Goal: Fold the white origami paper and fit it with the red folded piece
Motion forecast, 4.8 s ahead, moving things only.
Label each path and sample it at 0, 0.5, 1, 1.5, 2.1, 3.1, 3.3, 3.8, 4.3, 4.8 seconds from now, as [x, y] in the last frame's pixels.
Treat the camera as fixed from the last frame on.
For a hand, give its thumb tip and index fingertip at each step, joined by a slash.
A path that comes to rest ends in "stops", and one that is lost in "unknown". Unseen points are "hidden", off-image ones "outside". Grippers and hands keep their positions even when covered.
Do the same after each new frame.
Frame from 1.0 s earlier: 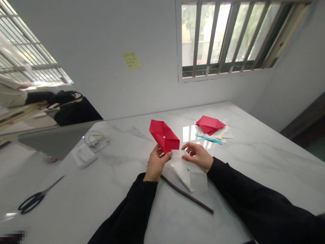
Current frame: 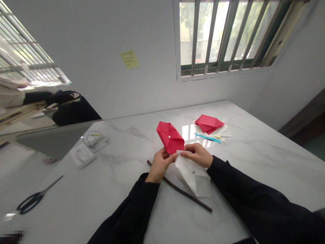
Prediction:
red folded origami piece: [170, 137] [165, 136] [163, 136] [164, 136] [166, 135] stops
right hand: [180, 153]/[184, 157] [192, 136]/[191, 135] [194, 134]/[193, 135] [196, 135]/[194, 136] [193, 136]/[193, 136] [189, 141]/[191, 143] [187, 144]/[189, 144] [185, 145]/[185, 144] [184, 145]/[185, 145] [179, 154]/[179, 153]

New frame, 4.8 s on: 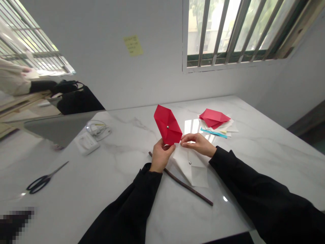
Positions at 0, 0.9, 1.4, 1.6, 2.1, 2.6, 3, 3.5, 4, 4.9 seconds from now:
red folded origami piece: [168, 125] [169, 125] [172, 125] [171, 125] [168, 125] [167, 127] [168, 127] [168, 126] [171, 125] [181, 125]
white folded origami piece: [190, 165] [191, 165] [192, 165] [192, 165] [192, 166] [191, 167] [191, 167] [192, 166] [191, 167] [201, 152]
left hand: [177, 145]/[174, 139] [179, 145]/[176, 139] [180, 146]/[177, 139] [180, 145]/[177, 139] [180, 145]/[176, 140] [180, 144]/[176, 140] [180, 144]/[176, 139] [181, 144]/[177, 138] [179, 143]/[175, 137] [184, 177]/[187, 162]
right hand: [181, 146]/[181, 146] [180, 147]/[181, 148] [180, 147]/[182, 148] [179, 146]/[182, 147] [178, 145]/[181, 146] [179, 145]/[181, 146] [179, 145]/[181, 146] [178, 145]/[181, 145] [180, 145]/[179, 140] [196, 130]/[194, 133]

